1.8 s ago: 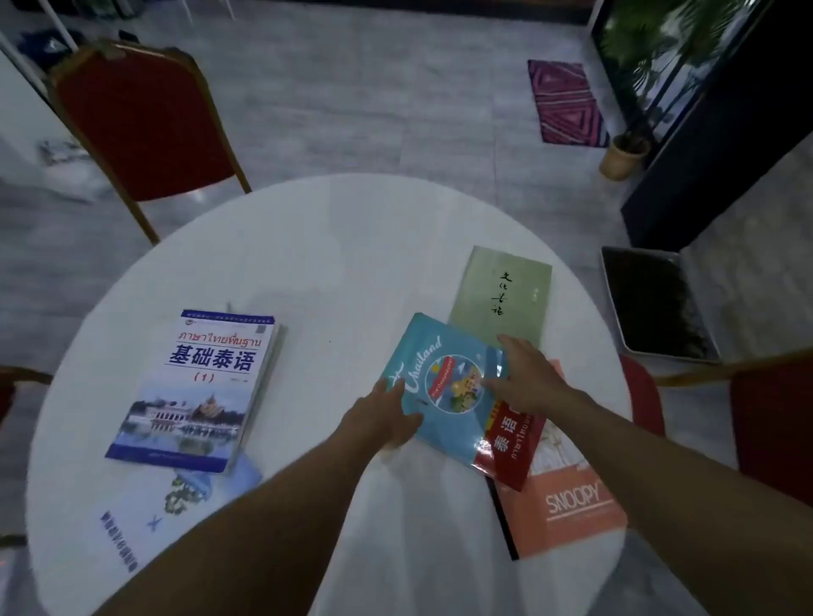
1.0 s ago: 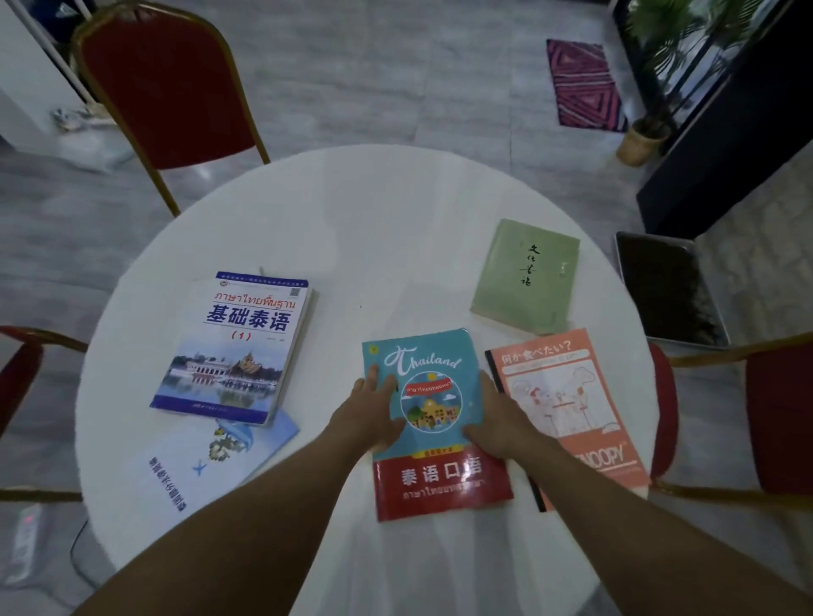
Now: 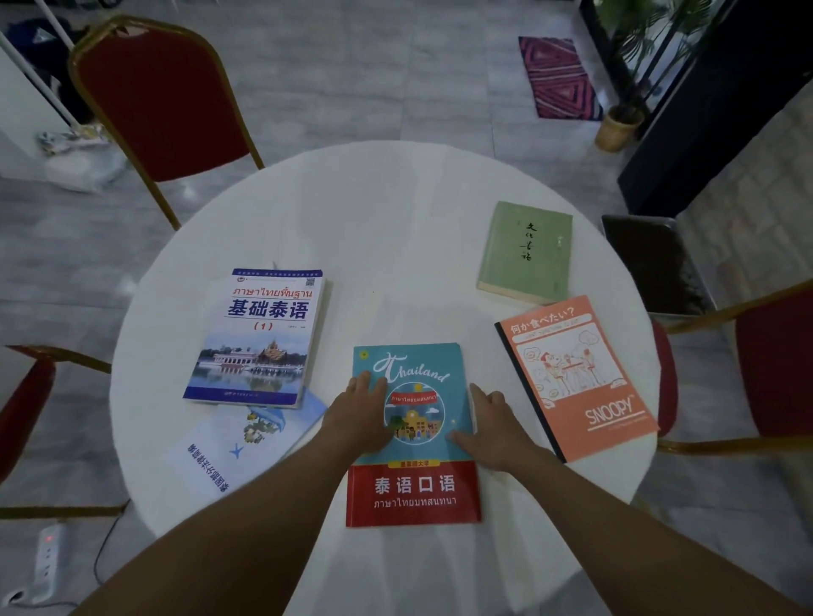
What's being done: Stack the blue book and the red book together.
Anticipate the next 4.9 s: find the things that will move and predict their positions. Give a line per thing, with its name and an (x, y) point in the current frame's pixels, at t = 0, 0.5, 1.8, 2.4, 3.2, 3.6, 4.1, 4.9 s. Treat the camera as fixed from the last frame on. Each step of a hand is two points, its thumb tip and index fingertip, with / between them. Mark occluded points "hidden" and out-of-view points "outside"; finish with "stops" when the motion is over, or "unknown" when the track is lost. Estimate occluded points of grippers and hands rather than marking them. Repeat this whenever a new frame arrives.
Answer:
teal and red Thailand book: (413, 431) (411, 433) (421, 447) (421, 447) (421, 447) (421, 447) (421, 447) hidden
blue and white Thai textbook: (258, 334) (258, 334) (264, 333) (261, 329) (379, 401) (412, 429) stops
left hand: (398, 427)/(389, 380) (374, 388)/(355, 340) (231, 362)/(205, 349) (238, 350)/(221, 337) (352, 433)/(330, 399) (389, 468)/(355, 431) (389, 466)/(357, 423) (454, 432)/(427, 384)
right hand: (448, 430)/(464, 395) (441, 376)/(455, 340) (287, 381)/(300, 359) (298, 384)/(303, 375) (396, 430)/(396, 398) (445, 458)/(462, 419) (446, 459)/(464, 425) (506, 420)/(525, 396)

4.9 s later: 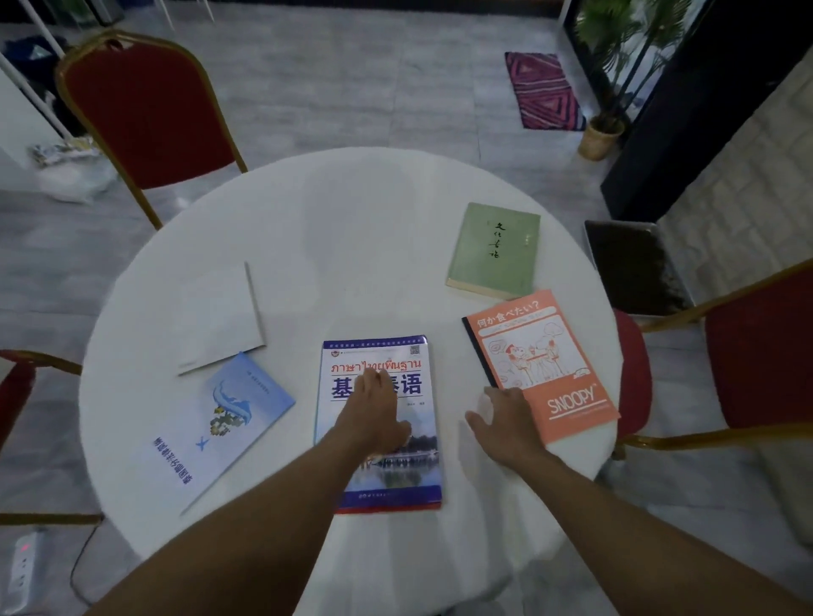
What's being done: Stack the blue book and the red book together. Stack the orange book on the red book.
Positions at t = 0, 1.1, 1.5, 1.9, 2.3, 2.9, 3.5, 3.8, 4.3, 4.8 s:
orange Snoopy notebook: (540, 363) (516, 379) (419, 395) (380, 417) (377, 419) (377, 419) (385, 418) (448, 420) (481, 424) (482, 417)
left hand: (413, 421)/(390, 375) (490, 381)/(481, 352) (393, 386)/(392, 370) (341, 432)/(316, 400) (336, 429)/(319, 405) (338, 431)/(317, 402) (353, 434)/(327, 400) (411, 433)/(392, 404) (442, 413)/(425, 388) (459, 290)/(439, 281)
right hand: (466, 409)/(487, 387) (518, 426)/(562, 399) (438, 438)/(469, 393) (400, 459)/(427, 396) (393, 455)/(433, 392) (394, 457)/(428, 396) (403, 456)/(434, 403) (472, 463)/(494, 406) (495, 435)/(522, 402) (504, 301)/(536, 296)

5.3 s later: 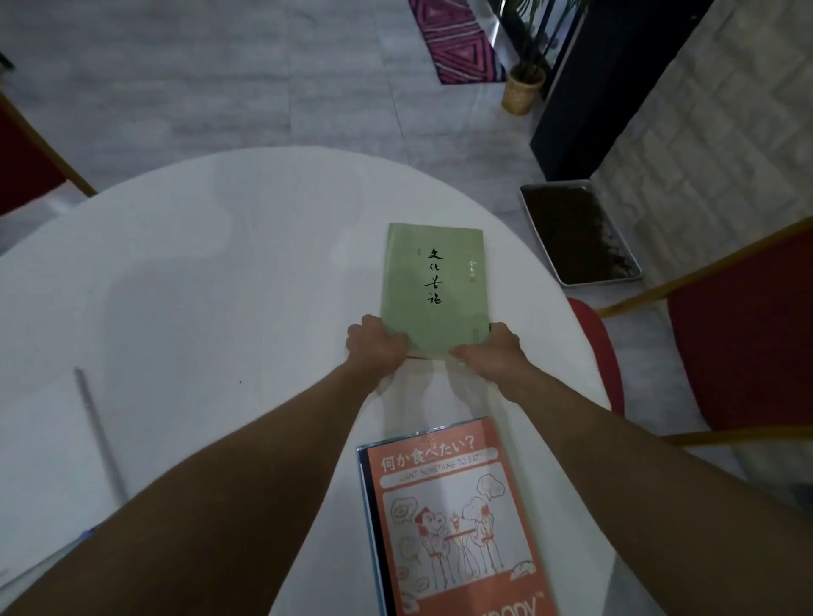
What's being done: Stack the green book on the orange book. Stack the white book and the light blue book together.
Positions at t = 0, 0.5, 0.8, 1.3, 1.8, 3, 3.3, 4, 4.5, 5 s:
green book: (436, 288) (403, 320) (348, 353) (273, 535) (276, 570) (277, 592) stops
thin white book: (44, 472) (44, 472) (44, 472) (44, 472) (44, 472) (44, 472) (44, 472) (30, 474) (57, 460) (254, 552)
left hand: (400, 335)/(378, 328) (356, 376)/(366, 368) (302, 437)/(301, 413) outside/(189, 613) outside outside outside outside outside outside
right hand: (450, 350)/(466, 338) (413, 354)/(432, 349) (363, 404)/(386, 374) (292, 611)/(340, 493) outside/(348, 517) outside/(171, 566) outside/(152, 573) (50, 532)/(123, 470) (83, 508)/(108, 462) (286, 583)/(316, 537)

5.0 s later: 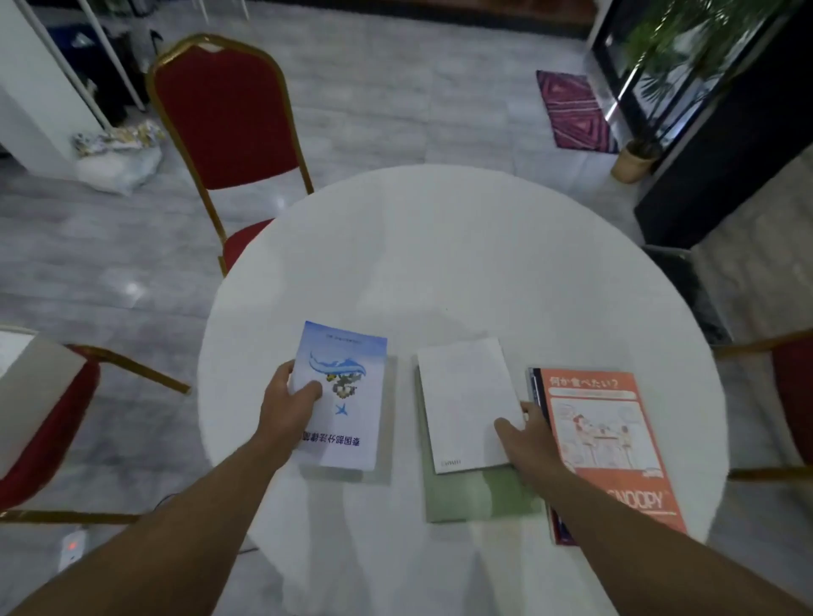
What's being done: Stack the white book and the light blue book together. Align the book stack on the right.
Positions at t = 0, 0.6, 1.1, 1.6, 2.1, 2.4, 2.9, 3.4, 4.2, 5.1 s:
orange Snoopy notebook: (602, 447) (602, 447) (602, 447) (602, 447) (602, 447) (602, 447) (603, 456) (618, 442) (645, 390) (644, 400)
green book: (480, 493) (480, 493) (480, 493) (469, 506) (434, 506) (449, 506) stops
light blue booklet: (339, 395) (427, 392) (477, 431) (455, 425) (415, 425) stops
thin white book: (470, 404) (484, 427) (478, 359) (502, 466) (462, 466) (464, 456) (467, 439) stops
left hand: (317, 388)/(311, 365) (406, 386)/(398, 363) (460, 429)/(424, 412) (433, 424)/(399, 403) (397, 421)/(363, 392) (481, 415)/(462, 388) (569, 447)/(542, 430) (589, 424)/(564, 399) (587, 383)/(602, 352) (588, 390)/(603, 356)
right hand: (497, 422)/(509, 408) (507, 449)/(521, 439) (495, 421)/(511, 409) (481, 417)/(486, 412) (451, 412)/(462, 413) (546, 412)/(554, 398) (616, 454)/(644, 439) (626, 442)/(652, 428) (652, 393)/(677, 366) (649, 406)/(683, 381)

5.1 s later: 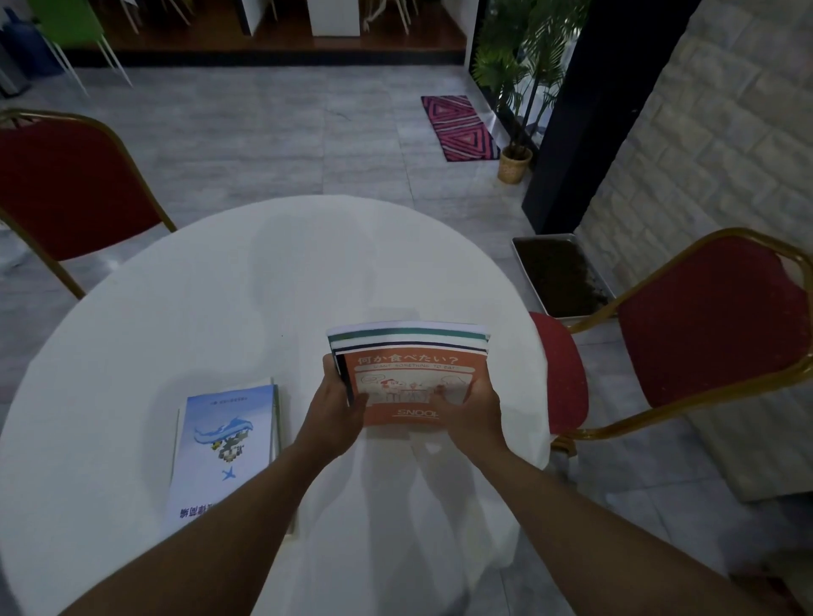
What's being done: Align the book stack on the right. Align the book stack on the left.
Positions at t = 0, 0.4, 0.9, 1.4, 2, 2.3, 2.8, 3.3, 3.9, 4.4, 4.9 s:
teal and red Thailand book: (409, 331) (407, 332) (401, 297) hidden hidden hidden hidden hidden hidden hidden hidden
blue and white Thai textbook: (409, 344) (407, 345) (401, 303) hidden hidden hidden hidden hidden hidden hidden hidden
orange Snoopy notebook: (410, 385) (408, 387) (406, 388) (412, 448) (404, 448) stops
green book: (217, 538) (217, 538) (217, 538) (217, 538) (217, 538) (217, 538) (200, 545) (148, 356) (173, 374) (197, 373) (209, 368)
light blue booklet: (221, 455) (221, 455) (221, 455) (221, 455) (221, 455) (221, 455) (225, 459) (196, 415) (203, 421) (211, 420) (216, 417)
thin white book: (275, 462) (275, 462) (275, 462) (275, 462) (275, 462) (275, 462) (274, 486) (243, 444) (201, 387) (212, 388) (217, 382)
left hand: (370, 386)/(361, 352) (364, 392)/(351, 359) (367, 389)/(354, 367) (368, 444)/(354, 432) (349, 432)/(335, 420) (256, 448)/(239, 428) (193, 481)/(176, 480) (178, 428)/(134, 417) (190, 431)/(150, 385) (189, 431)/(165, 384) (187, 427)/(171, 389)
right hand: (430, 388)/(454, 359) (434, 390)/(452, 362) (434, 386)/(451, 363) (437, 439)/(451, 424) (422, 422)/(451, 406) (331, 426)/(361, 402) (231, 470)/(268, 455) (216, 418)/(232, 375) (232, 417)/(229, 363) (237, 416)/(248, 368) (246, 412)/(259, 369)

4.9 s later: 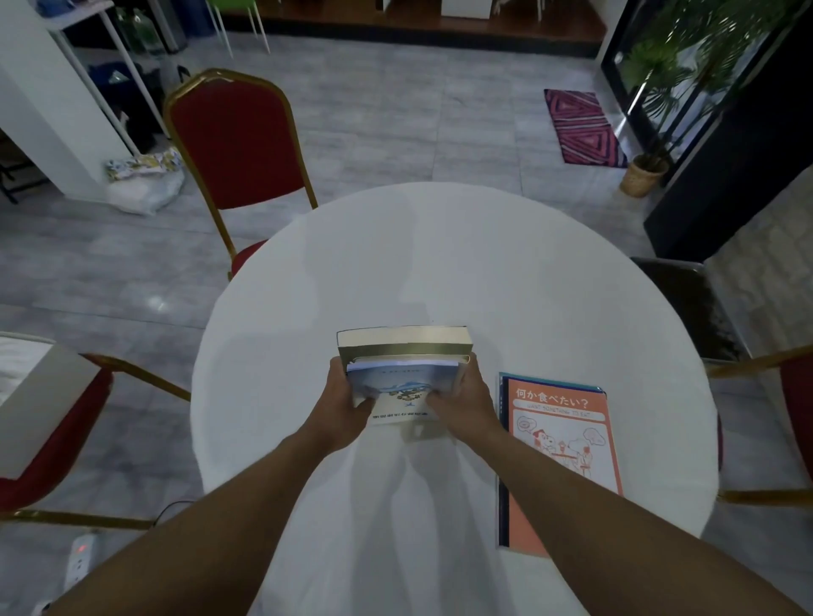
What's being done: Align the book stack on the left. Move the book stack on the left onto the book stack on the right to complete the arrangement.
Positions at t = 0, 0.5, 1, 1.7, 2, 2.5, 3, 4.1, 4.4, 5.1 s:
orange Snoopy notebook: (560, 462) (560, 462) (560, 462) (560, 462) (564, 472) (568, 473) (542, 387) (451, 288) (454, 281) (456, 296)
green book: (405, 345) (404, 353) (401, 376) stops
light blue booklet: (403, 392) (401, 428) (399, 450) (390, 444) (390, 444) (390, 444) (390, 444) (390, 444) (390, 444) (397, 450)
thin white book: (404, 359) (450, 397) (445, 417) (442, 426) (440, 430) (440, 430) (440, 430) (440, 430) (440, 430) (445, 452)
left hand: (373, 395)/(361, 356) (372, 419)/(367, 409) (372, 437)/(349, 424) (501, 440)/(474, 422) (535, 469)/(500, 439) (532, 477)/(503, 444) (497, 386)/(484, 366) (425, 295)/(408, 293) (419, 299)/(399, 296) (372, 424)/(348, 431)
right hand: (427, 394)/(443, 355) (427, 416)/(440, 403) (422, 436)/(445, 430) (551, 432)/(577, 410) (575, 473)/(611, 455) (576, 485)/(612, 467) (575, 400)/(572, 377) (477, 294)/(487, 291) (474, 295)/(494, 292) (418, 427)/(451, 420)

